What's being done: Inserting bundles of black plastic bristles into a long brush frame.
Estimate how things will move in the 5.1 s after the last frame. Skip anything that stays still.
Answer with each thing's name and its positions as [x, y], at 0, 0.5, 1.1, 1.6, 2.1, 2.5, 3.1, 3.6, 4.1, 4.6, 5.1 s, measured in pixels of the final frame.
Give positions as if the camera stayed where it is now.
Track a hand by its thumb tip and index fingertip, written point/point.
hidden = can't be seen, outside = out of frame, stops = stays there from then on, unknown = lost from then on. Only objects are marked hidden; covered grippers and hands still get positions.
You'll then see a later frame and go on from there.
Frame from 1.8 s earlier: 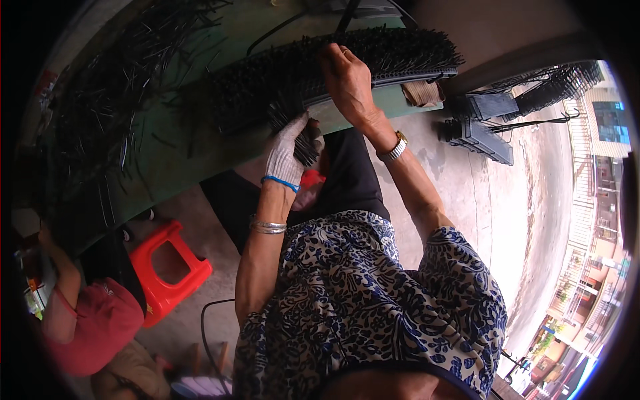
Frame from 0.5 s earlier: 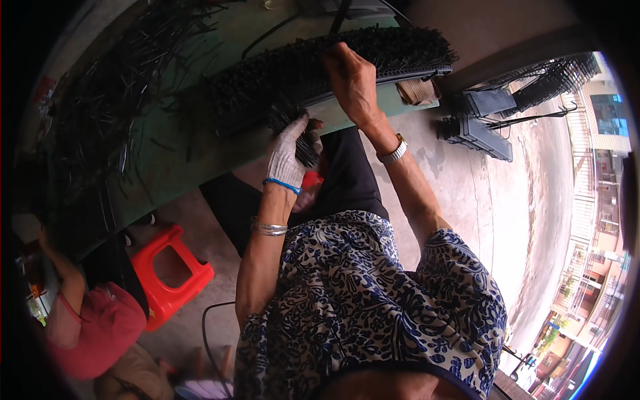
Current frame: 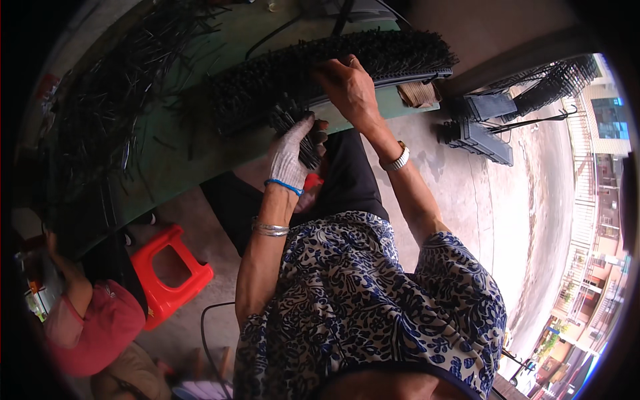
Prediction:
right hand: [324, 70]/[324, 61] [319, 100]/[316, 99] [327, 104]/[322, 106] [345, 63]/[345, 60] [345, 63]/[344, 57] [344, 65]/[343, 60] [346, 65]/[345, 62] [335, 68]/[334, 64] [336, 70]/[335, 62] [316, 110]/[314, 99] [324, 100]/[324, 98]

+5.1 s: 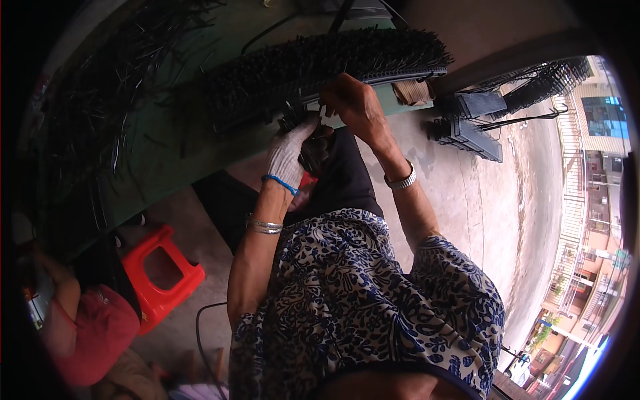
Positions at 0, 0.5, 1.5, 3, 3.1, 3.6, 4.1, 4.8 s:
right hand: [323, 96]/[323, 94] [331, 56]/[336, 53] [319, 100]/[312, 92] [334, 65]/[333, 60] [327, 70]/[325, 61] [323, 113]/[319, 111] [326, 111]/[324, 112] [347, 85]/[346, 86]

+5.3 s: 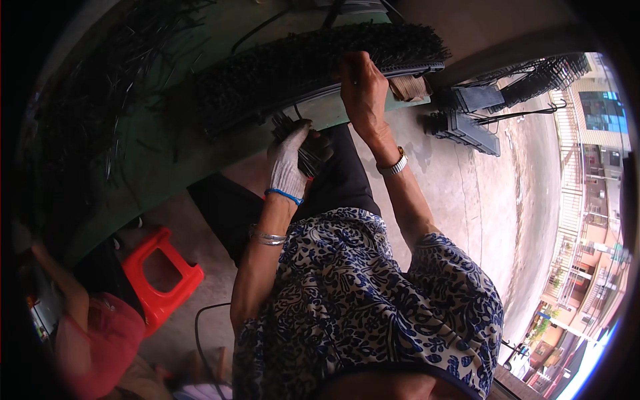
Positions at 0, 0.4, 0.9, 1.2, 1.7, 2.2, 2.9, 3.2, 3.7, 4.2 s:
single black plastic bristle: [298, 113] [306, 112] [312, 111] [315, 111] [325, 118] hidden hidden hidden hidden hidden
left hand: [304, 123]/[310, 123] [308, 128]/[311, 129] [314, 130]/[319, 131] [316, 131]/[321, 133] [321, 133]/[324, 133] [314, 129]/[324, 127] [321, 126]/[325, 128] [315, 128]/[321, 127] [315, 131]/[323, 132] [316, 135]/[325, 137]
right hand: [347, 61]/[348, 59] [340, 60]/[345, 59] [325, 67]/[323, 61] [319, 62]/[320, 57] [329, 100]/[325, 97] [348, 65]/[348, 62] [333, 112]/[333, 108] [356, 65]/[357, 61] [349, 63]/[350, 58] [323, 104]/[324, 95]

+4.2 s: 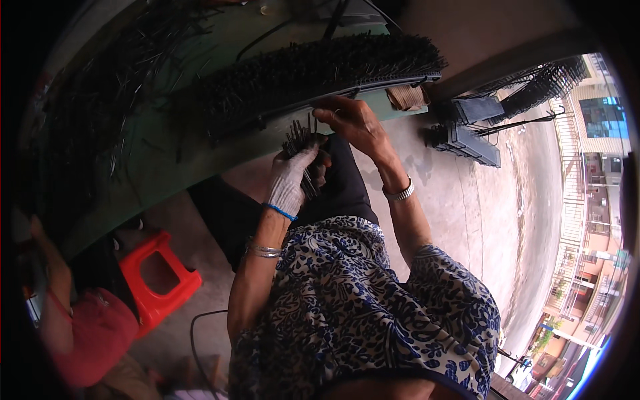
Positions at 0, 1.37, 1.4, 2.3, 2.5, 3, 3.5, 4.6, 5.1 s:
bundle of black plastic bristles: [303, 157] [289, 156] [289, 156] [290, 159] [289, 157] [292, 157] [286, 157] stops
left hand: [315, 141]/[323, 143] [291, 136]/[300, 131] [292, 137]/[301, 132] [292, 140]/[301, 138] [292, 138]/[300, 136] [302, 137]/[309, 136] [299, 137]/[305, 133] [286, 138]/[295, 137] [291, 139]/[300, 139]
right hand: [322, 110]/[324, 103] [332, 75]/[333, 73] [332, 75]/[333, 73] [315, 75]/[310, 62] [309, 86]/[310, 70] [306, 124]/[305, 126] [305, 121]/[304, 124] [326, 72]/[324, 71] [312, 71]/[307, 64]

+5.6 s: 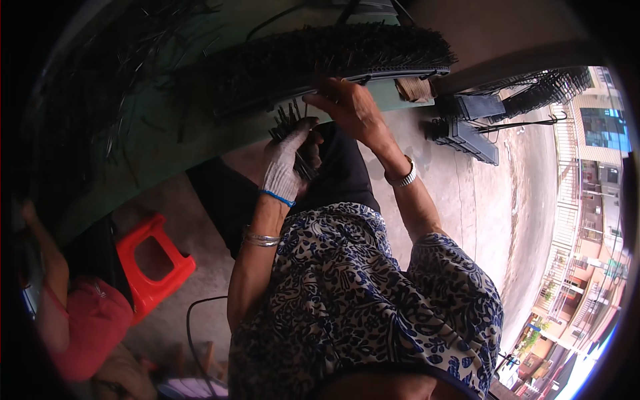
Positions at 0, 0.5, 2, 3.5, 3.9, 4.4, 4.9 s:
left hand: [303, 121]/[314, 123] [324, 125]/[333, 131] [297, 123]/[308, 123] [306, 119]/[311, 118] [292, 116]/[300, 113] [293, 120]/[306, 120] [307, 123]/[321, 125]
right hand: [319, 93]/[317, 80] [324, 108]/[318, 109] [335, 65]/[329, 57] [320, 100]/[315, 100] [338, 60]/[339, 58] [321, 66]/[320, 61] [311, 111]/[306, 107]

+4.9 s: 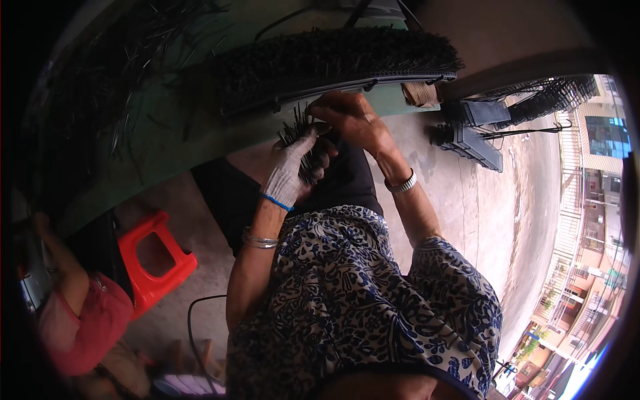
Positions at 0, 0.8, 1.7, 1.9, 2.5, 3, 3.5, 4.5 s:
left hand: [312, 126]/[326, 128] [311, 125]/[321, 127] [294, 125]/[306, 127] [295, 125]/[307, 128] [314, 128]/[321, 131] [295, 124]/[302, 123] stops
right hand: [316, 114]/[311, 110] [334, 98]/[330, 99] [322, 64]/[322, 61] [321, 66]/[320, 59] [313, 118]/[312, 114] [351, 68]/[351, 67] [326, 65]/[325, 62] [303, 110]/[302, 99]

